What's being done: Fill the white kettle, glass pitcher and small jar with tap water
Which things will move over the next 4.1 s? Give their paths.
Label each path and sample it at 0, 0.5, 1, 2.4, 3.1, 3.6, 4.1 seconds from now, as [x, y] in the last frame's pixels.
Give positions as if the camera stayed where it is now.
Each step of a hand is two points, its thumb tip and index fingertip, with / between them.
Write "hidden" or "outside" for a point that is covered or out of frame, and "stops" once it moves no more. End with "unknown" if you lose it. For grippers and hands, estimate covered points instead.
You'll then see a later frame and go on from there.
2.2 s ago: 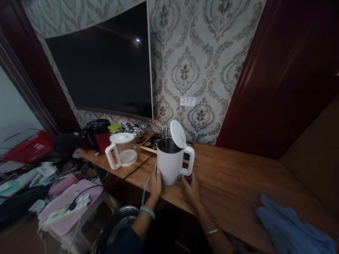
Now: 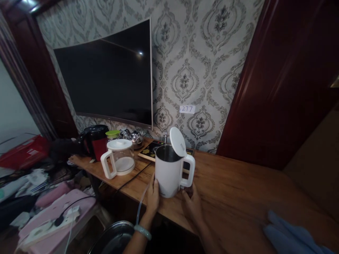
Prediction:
right hand: [183, 189]/[186, 179] [183, 189]/[186, 179] [184, 189]/[186, 179] [184, 189]/[186, 180] [191, 186]/[187, 184] stops

